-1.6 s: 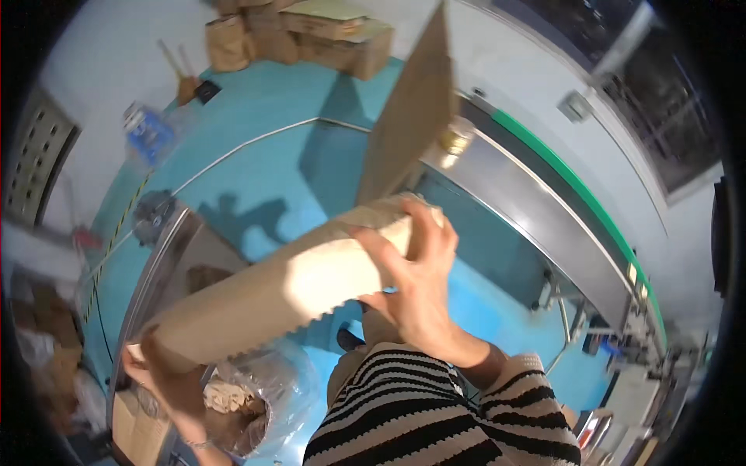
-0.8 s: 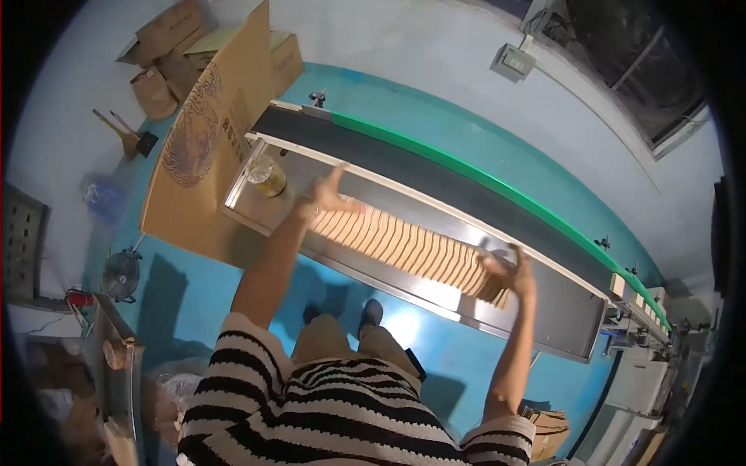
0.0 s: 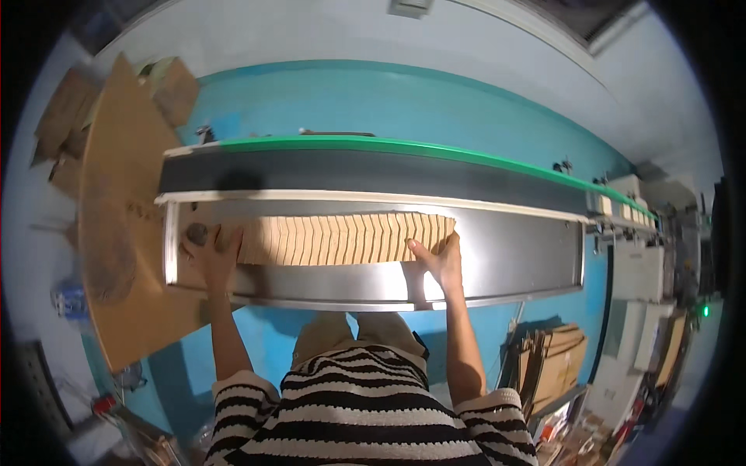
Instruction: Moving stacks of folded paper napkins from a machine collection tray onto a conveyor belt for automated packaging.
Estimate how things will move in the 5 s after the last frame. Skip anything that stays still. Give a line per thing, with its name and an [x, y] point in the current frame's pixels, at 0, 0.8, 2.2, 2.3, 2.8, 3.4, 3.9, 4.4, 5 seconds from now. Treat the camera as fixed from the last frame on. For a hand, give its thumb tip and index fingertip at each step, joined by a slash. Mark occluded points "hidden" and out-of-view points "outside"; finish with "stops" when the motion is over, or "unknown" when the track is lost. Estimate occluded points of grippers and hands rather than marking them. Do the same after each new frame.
long row of folded tan napkins: [338, 239] [388, 222] [365, 224] [368, 221] [360, 221] [353, 224] [345, 226] [346, 229] [339, 228]
small tan napkin stack: hidden hidden [544, 121] [565, 117] stops
small tan napkin stack: hidden hidden hidden hidden [514, 127] [564, 120] stops
small tan napkin stack: hidden hidden hidden hidden hidden [478, 168] [576, 145] stops
small tan napkin stack: hidden hidden hidden hidden hidden hidden [480, 131] [538, 116] [538, 116]
left hand: [239, 234]/[217, 225] [467, 235]/[465, 200] [443, 231]/[445, 199] [444, 227]/[446, 195] [437, 225]/[438, 195] [430, 228]/[433, 195] [423, 230]/[427, 193] [421, 230]/[422, 195] [411, 234]/[414, 196]
right hand: [414, 239]/[437, 231] [471, 204]/[470, 208] [465, 206]/[459, 214] [461, 197]/[456, 201] [455, 210]/[451, 210] [453, 205]/[448, 209] [442, 208]/[434, 213] [440, 198]/[435, 207] [417, 214]/[419, 218]

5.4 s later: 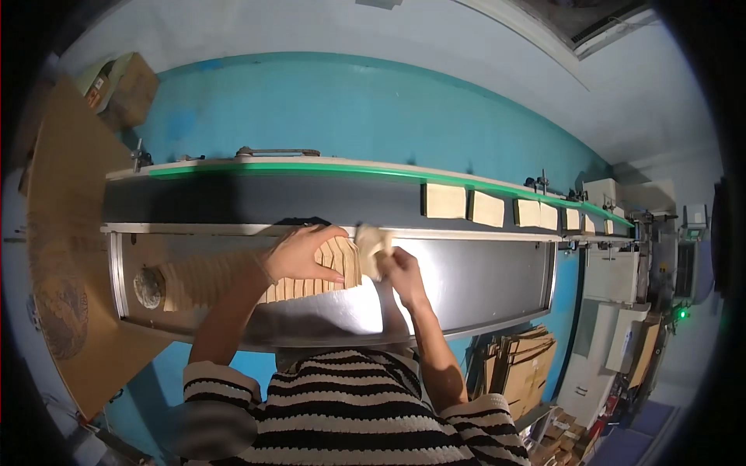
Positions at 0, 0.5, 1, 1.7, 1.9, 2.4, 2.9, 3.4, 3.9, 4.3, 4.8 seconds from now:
long row of folded tan napkins: [259, 276] [254, 272] [249, 273] [240, 276] [239, 274] [231, 278] [227, 279] [222, 271] [220, 273] [215, 273] [204, 272]
small tan napkin stack: [373, 248] [491, 202] [491, 202] [491, 202] [491, 202] [491, 202] [491, 202] [491, 202] [491, 202] hidden hidden
small tan napkin stack: hidden [349, 246] [447, 198] [447, 198] [447, 198] [447, 198] [447, 198] [447, 198] [447, 198] [447, 198] hidden
small tan napkin stack: hidden hidden [350, 249] [423, 193] stops
small tan napkin stack: hidden hidden hidden hidden [288, 251] [441, 207] stops
small tan napkin stack: hidden hidden hidden hidden hidden [243, 259] [366, 202] stops
small tan napkin stack: hidden hidden hidden hidden hidden hidden [285, 258] [289, 246] [388, 195] stops
small tan napkin stack: hidden hidden hidden hidden hidden hidden hidden hidden [282, 253] [315, 191] [315, 191]
small tan napkin stack: hidden hidden hidden hidden hidden hidden hidden hidden hidden [274, 252] [556, 214]
left hand: [339, 279]/[345, 234] [335, 276]/[341, 228] [329, 279]/[339, 230] [316, 277]/[321, 232] [312, 279]/[318, 228] [302, 281]/[305, 235] [292, 285]/[295, 236] [280, 271]/[282, 225] [276, 280]/[283, 228] [266, 280]/[272, 228] [250, 272]/[252, 224]
right hand: [383, 246]/[377, 252] [366, 246]/[364, 246] [358, 251]/[357, 252] [335, 237]/[347, 237] [316, 254]/[332, 247] [308, 257]/[317, 257] [302, 260]/[311, 257] [302, 249]/[311, 246] [303, 252]/[311, 254] [277, 247]/[291, 246] [255, 241]/[273, 239]

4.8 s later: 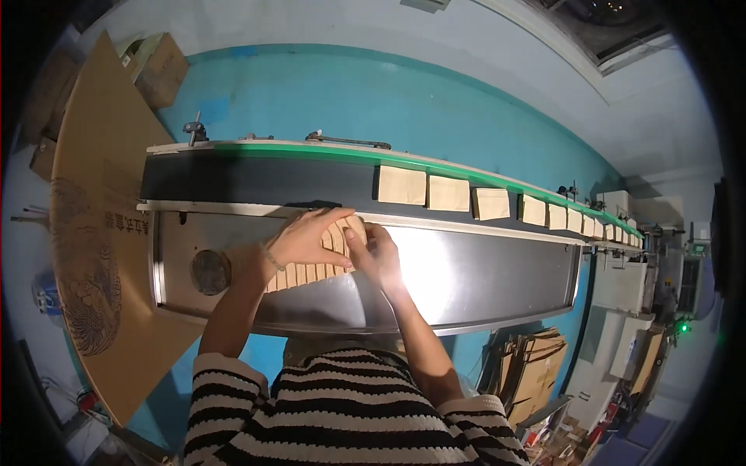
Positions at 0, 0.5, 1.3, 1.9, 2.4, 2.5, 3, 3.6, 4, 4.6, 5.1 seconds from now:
long row of folded tan napkins: [294, 260] [297, 261] [293, 261] [295, 256] [283, 262] [287, 258] [284, 261] [297, 277] [275, 267] stops
small tan napkin stack: [357, 233] [580, 219] [580, 219] [580, 219] [580, 219] [580, 219] [580, 219] [580, 219] hidden hidden hidden
small tan napkin stack: hidden [368, 181] [558, 213] [558, 213] [558, 213] [558, 213] [558, 213] [558, 213] hidden hidden hidden
small tan napkin stack: hidden hidden [372, 233] [506, 202] [506, 202] [506, 202] [506, 202] [506, 202] hidden hidden hidden
small tan napkin stack: hidden hidden hidden [376, 206] [473, 191] [473, 191] [473, 191] [473, 191] [473, 191] hidden hidden
small tan napkin stack: hidden hidden hidden hidden [358, 226] [381, 177] [547, 218] stops
small tan napkin stack: hidden hidden hidden hidden hidden hidden [350, 246] [490, 209] stops
small tan napkin stack: hidden hidden hidden hidden hidden hidden hidden [337, 259] [327, 245] [362, 211] [434, 195]
left hand: [348, 261]/[350, 214] [351, 261]/[355, 220] [336, 269]/[339, 223] [337, 266]/[340, 224] [317, 266]/[318, 224] [321, 264]/[322, 223] [307, 267]/[312, 218] [315, 281]/[317, 238] [312, 268]/[311, 229] [314, 268]/[308, 231] [308, 276]/[309, 232]
right hand: [352, 231]/[360, 232] [369, 187]/[358, 191] [368, 231]/[369, 229] [375, 213]/[368, 220] [344, 223]/[343, 224] [366, 198]/[357, 208] [314, 241]/[312, 241] [323, 261]/[319, 263] [330, 250]/[326, 255] [366, 223]/[356, 229] [337, 250]/[337, 247]

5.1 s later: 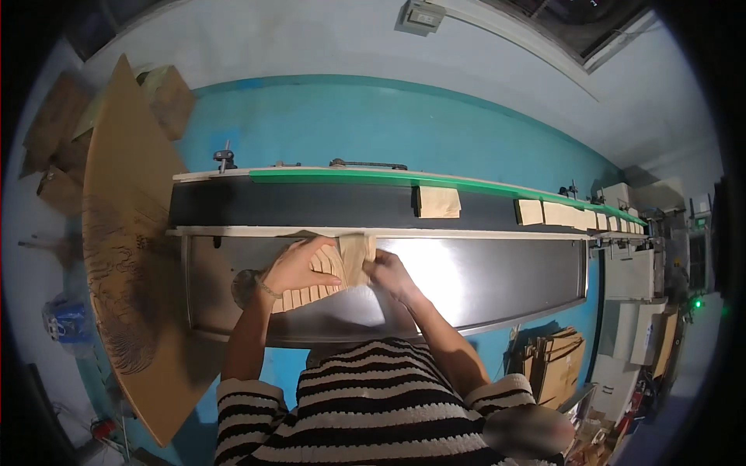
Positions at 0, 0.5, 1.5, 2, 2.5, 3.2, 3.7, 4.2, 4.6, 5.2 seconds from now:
long row of folded tan napkins: [303, 280] [307, 278] [301, 276] [318, 266] [287, 296] [311, 285] [324, 265] [312, 274] [354, 276] [352, 263]
small tan napkin stack: [439, 202] [466, 205] [520, 210] [547, 197] [522, 199] [589, 221] [589, 221] hidden hidden hidden
small tan napkin stack: [356, 256] [484, 205] [484, 205] [484, 205] [484, 205] [484, 205] [484, 205] [484, 205] hidden hidden
small tan napkin stack: hidden hidden [341, 254] [442, 187] [442, 187] [442, 187] [442, 187] [442, 187] hidden hidden
small tan napkin stack: hidden hidden hidden hidden hidden [350, 275] [594, 206] stops
small tan napkin stack: hidden hidden hidden hidden hidden hidden [354, 251] [340, 265] [563, 203] [563, 203]
left hand: [339, 284]/[335, 246] [337, 283]/[330, 245] [325, 283]/[321, 238] [330, 275]/[324, 235] [297, 311]/[284, 276] [309, 312]/[284, 309] [350, 279]/[298, 259] [344, 284]/[296, 265] [383, 274]/[349, 253] [368, 273]/[338, 252]
right hand: [360, 260]/[359, 259] [482, 200]/[491, 208] [323, 256]/[335, 248] [515, 198]/[520, 199] [527, 199]/[534, 200] [347, 271]/[349, 265] [346, 255]/[348, 254] [348, 269]/[346, 270] [423, 231]/[408, 243] [396, 234]/[393, 243]

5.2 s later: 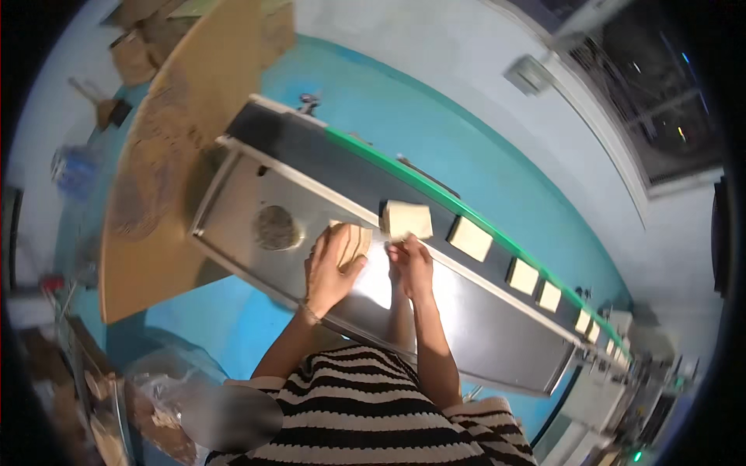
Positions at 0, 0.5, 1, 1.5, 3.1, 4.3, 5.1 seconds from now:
long row of folded tan napkins: [350, 243] [336, 235] [339, 235] [337, 231] hidden hidden hidden
brown cylindrical weight: [101, 386] [101, 386] [101, 386] [101, 386] [101, 386] [87, 419] hidden
small tan napkin stack: [407, 220] [515, 239] [515, 239] [515, 239] hidden hidden hidden
small tan napkin stack: hidden [387, 244] [435, 188] [435, 188] hidden hidden hidden
small tan napkin stack: hidden hidden [359, 235] [399, 193] hidden hidden hidden
left hand: [358, 260]/[343, 226] [346, 249]/[338, 216] [343, 246]/[330, 219] [339, 243]/[327, 214] [89, 403]/[81, 402] [91, 435]/[83, 437] unknown
right hand: [402, 243]/[395, 250] [367, 247]/[364, 247] [349, 236]/[361, 241] [374, 219]/[368, 229] [171, 415]/[171, 405] [81, 409]/[73, 420] [52, 317]/[54, 317]

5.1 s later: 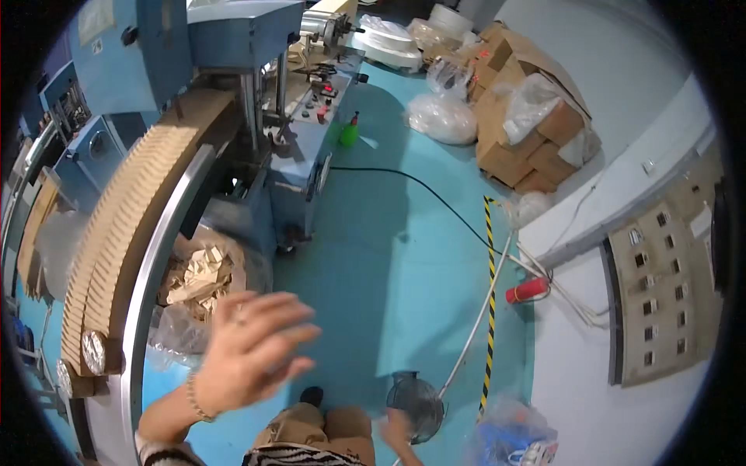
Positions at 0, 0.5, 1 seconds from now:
left hand: [298, 363]/[307, 334] [555, 93]/[570, 116] [463, 56]/[468, 62]
right hand: [375, 423]/[376, 418] [454, 285]/[456, 290] [437, 119]/[437, 123]

